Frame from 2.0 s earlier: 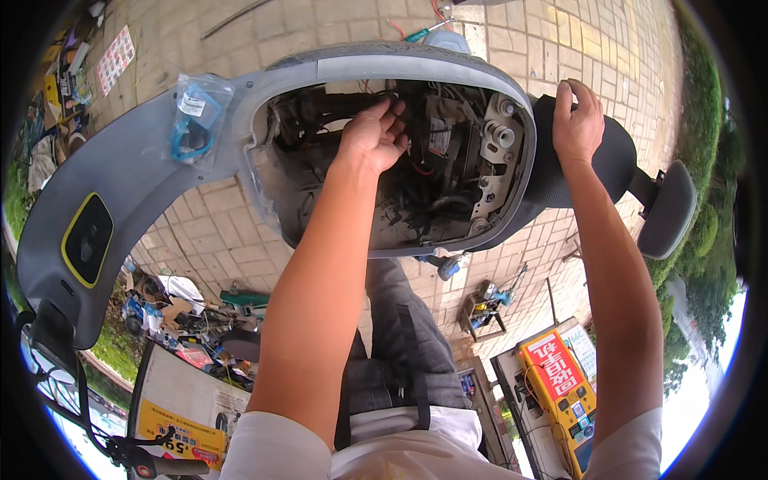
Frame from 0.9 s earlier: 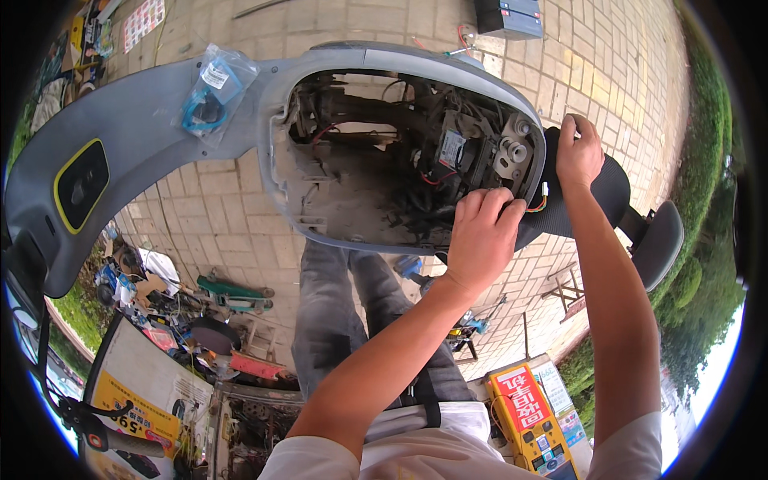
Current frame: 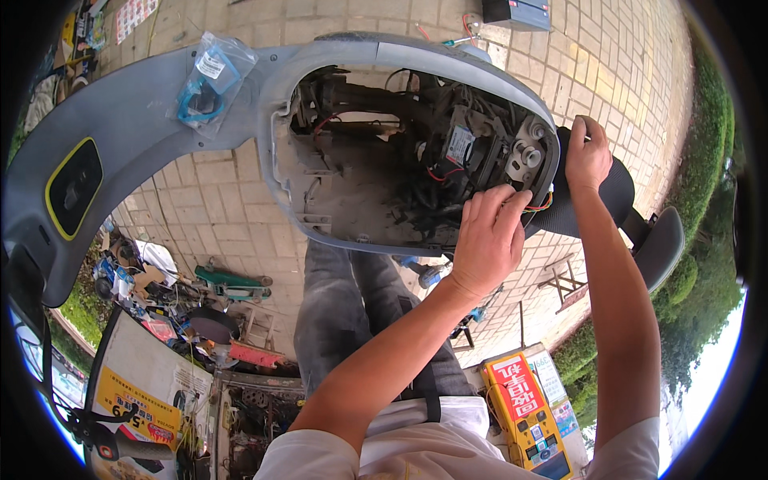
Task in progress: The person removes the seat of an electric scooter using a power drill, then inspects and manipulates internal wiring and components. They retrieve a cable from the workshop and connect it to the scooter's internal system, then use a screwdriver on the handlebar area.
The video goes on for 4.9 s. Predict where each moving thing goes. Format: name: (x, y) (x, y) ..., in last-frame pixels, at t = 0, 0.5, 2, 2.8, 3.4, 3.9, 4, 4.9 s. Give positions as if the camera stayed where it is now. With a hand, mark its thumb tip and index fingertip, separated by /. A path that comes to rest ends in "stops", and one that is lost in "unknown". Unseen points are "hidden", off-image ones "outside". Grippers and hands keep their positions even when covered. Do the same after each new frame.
black power cable with plug: (426, 216) (426, 216) (409, 220) (417, 259) (297, 215) (301, 238) stops
multicolored wire bundle with white connector: (536, 209) hidden (491, 236) stops
left hand: (514, 214)/(526, 193) (498, 212)/(508, 189) (391, 196)/(383, 196) (351, 300)/(338, 256) (205, 267)/(186, 238) (229, 271)/(208, 241) (228, 272)/(209, 244) (230, 281)/(213, 260)

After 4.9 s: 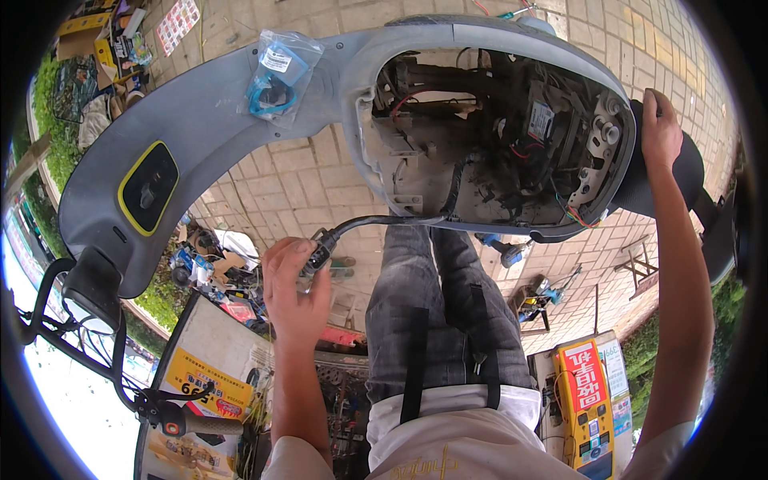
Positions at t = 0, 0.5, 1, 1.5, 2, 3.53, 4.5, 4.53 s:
left hand: (321, 263)/(306, 244) (321, 269)/(305, 250) (326, 270)/(306, 250) (328, 268)/(310, 245) (327, 271)/(316, 255) (321, 266)/(313, 250) (349, 244)/(340, 203) (346, 245)/(338, 204)

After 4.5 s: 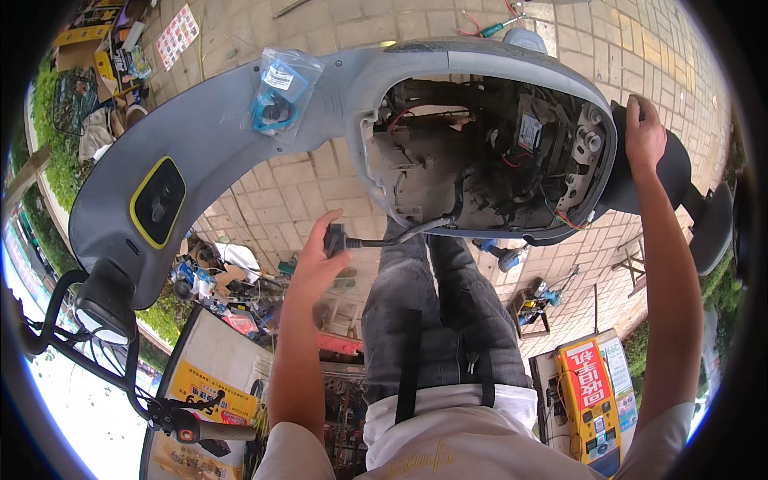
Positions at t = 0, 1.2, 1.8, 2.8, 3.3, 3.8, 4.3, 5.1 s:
left hand: (351, 254)/(343, 215) (392, 381)/(395, 371) (397, 439)/(391, 433) (433, 402)/(434, 399) (411, 432)/(411, 429) (415, 440)/(416, 437) (409, 426)/(412, 423) (414, 443)/(413, 441)
right hand: (633, 98)/(636, 96) (392, 333)/(381, 296) (381, 389)/(378, 383) (362, 441)/(360, 440) (358, 440)/(354, 437) (372, 445)/(369, 443) (394, 455)/(393, 453) (391, 449)/(390, 447)

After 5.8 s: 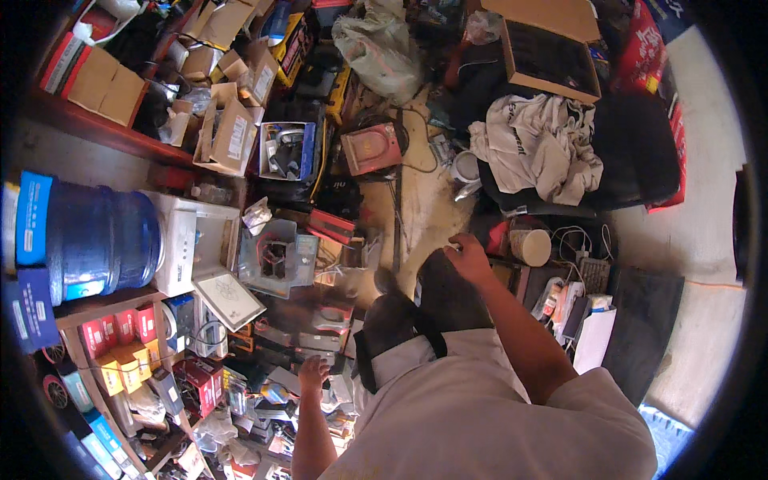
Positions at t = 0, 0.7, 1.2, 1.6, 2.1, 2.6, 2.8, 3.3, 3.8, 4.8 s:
left hand: (314, 363)/(319, 359) (335, 327)/(337, 330) (358, 241)/(362, 247) (373, 277)/(373, 274) (378, 296)/(382, 295) (396, 294)/(399, 290) (413, 324)/(408, 322) (451, 359)/(451, 352) (447, 427)/(447, 424) (456, 409)/(454, 411)
right hand: (446, 249)/(451, 241) (400, 171)/(404, 165) (411, 166)/(414, 162) (413, 176)/(415, 173) (414, 210)/(416, 206) (435, 179)/(435, 173) (459, 171)/(462, 169) (394, 230)/(383, 223) (357, 315)/(345, 309) (454, 243)/(450, 233)

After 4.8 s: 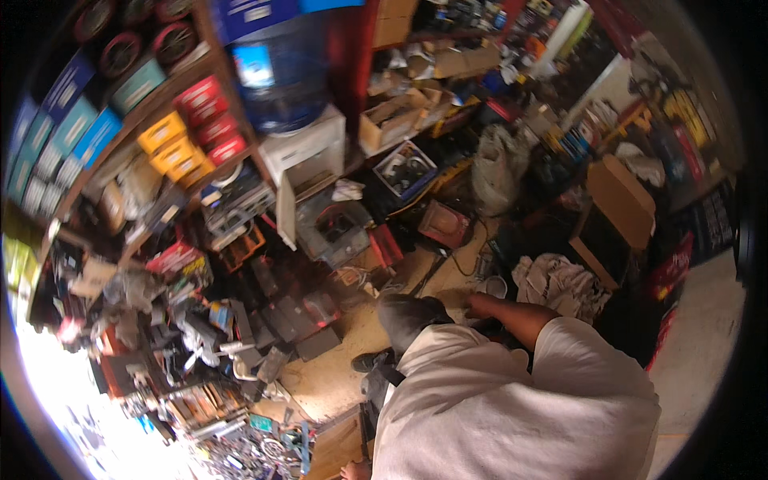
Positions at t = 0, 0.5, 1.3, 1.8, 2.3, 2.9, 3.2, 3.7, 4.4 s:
left hand: (364, 452)/(356, 454) (381, 396)/(370, 400) (418, 332)/(409, 341) (411, 323)/(405, 332) (412, 323)/(406, 331) (418, 344)/(414, 349) (422, 409)/(422, 406) (386, 422)/(385, 418) (322, 468)/(324, 465)
right hand: (467, 316)/(468, 309) (490, 308)/(488, 307) (480, 299)/(481, 299) (468, 299)/(470, 294) (468, 295)/(469, 289) (464, 290)/(467, 287) (467, 286)/(467, 280) (363, 289)/(357, 283) (273, 339)/(269, 330)

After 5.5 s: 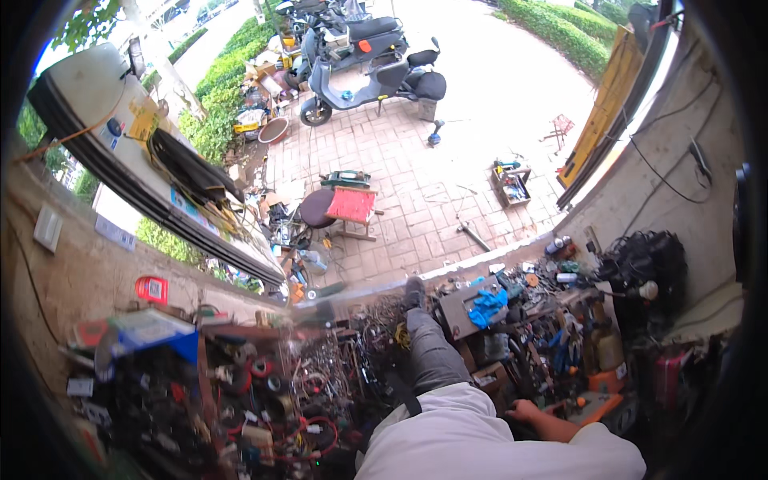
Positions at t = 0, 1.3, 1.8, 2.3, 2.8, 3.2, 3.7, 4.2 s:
left hand: (368, 450)/(365, 449) (365, 154)/(365, 159) (367, 102)/(370, 106) (375, 80)/(375, 84) (373, 79)/(374, 78) (377, 77)/(377, 79) (377, 82)/(376, 83) (382, 87)/(382, 88)
right hand: (504, 415)/(510, 409) (447, 206)/(451, 211) (442, 91)/(445, 93) (432, 96)/(437, 100) (419, 80)/(424, 84) (418, 78)/(422, 81) (412, 63)/(413, 64) (407, 49)/(412, 52)

